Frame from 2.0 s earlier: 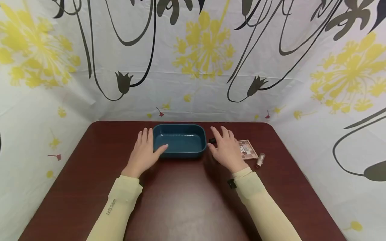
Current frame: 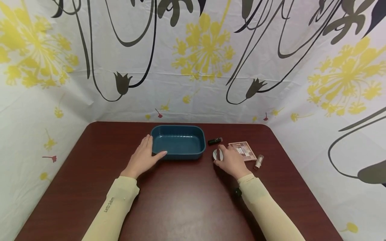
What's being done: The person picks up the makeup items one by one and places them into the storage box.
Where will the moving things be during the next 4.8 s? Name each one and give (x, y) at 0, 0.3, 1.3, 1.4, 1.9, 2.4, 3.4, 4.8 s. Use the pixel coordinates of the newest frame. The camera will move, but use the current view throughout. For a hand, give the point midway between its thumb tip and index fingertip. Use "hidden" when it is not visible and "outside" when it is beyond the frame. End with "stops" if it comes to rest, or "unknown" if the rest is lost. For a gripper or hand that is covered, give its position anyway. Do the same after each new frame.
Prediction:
round silver compact mirror: (218, 155) (217, 149) (203, 138) (201, 138) (190, 135) (179, 136) (167, 141) (163, 143)
right hand: (220, 154) (219, 148) (205, 139) (203, 138) (192, 137) (182, 139) (171, 142) (166, 145)

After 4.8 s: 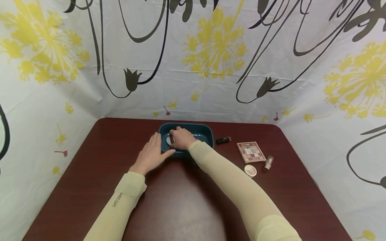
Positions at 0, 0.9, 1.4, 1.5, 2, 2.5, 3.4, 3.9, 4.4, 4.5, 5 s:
right hand: (174, 143) (187, 128) (204, 128) (207, 128) (217, 130) (225, 131) (240, 140) (246, 152) (247, 162) (247, 163) (249, 171)

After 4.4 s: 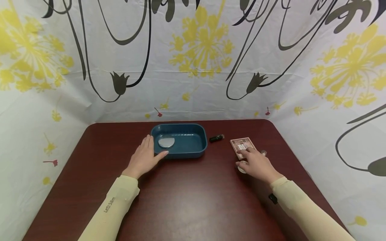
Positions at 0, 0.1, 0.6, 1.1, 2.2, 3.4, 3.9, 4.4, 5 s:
small round cream jar: (242, 167) (243, 167) (243, 165) (242, 162) (229, 141) (201, 127) (191, 129) (184, 137) (182, 139)
right hand: (240, 158) (240, 159) (243, 166) (242, 162) (229, 142) (200, 128) (190, 131) (184, 139) (182, 140)

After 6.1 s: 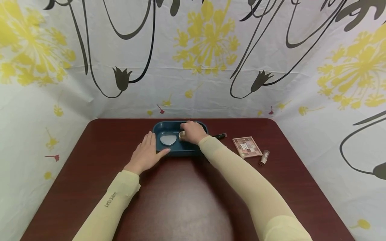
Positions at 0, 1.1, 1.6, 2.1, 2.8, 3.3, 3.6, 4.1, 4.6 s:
right hand: (184, 134) (201, 125) (215, 128) (229, 133) (240, 140) (243, 142) stops

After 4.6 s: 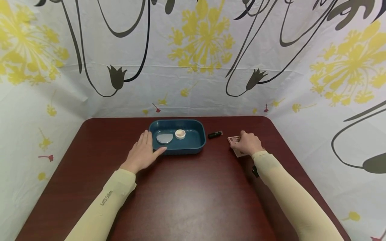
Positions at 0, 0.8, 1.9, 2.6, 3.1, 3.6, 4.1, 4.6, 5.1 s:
square pink eyeshadow palette: (240, 145) (219, 132) (190, 133) (185, 134) (183, 136) stops
right hand: (240, 141) (219, 127) (190, 130) (185, 130) (183, 133) (182, 134) stops

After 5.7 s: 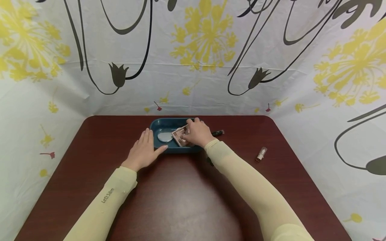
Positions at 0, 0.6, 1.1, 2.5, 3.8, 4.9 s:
right hand: (187, 130) (195, 126) (206, 126) (245, 136) (265, 147) (264, 150)

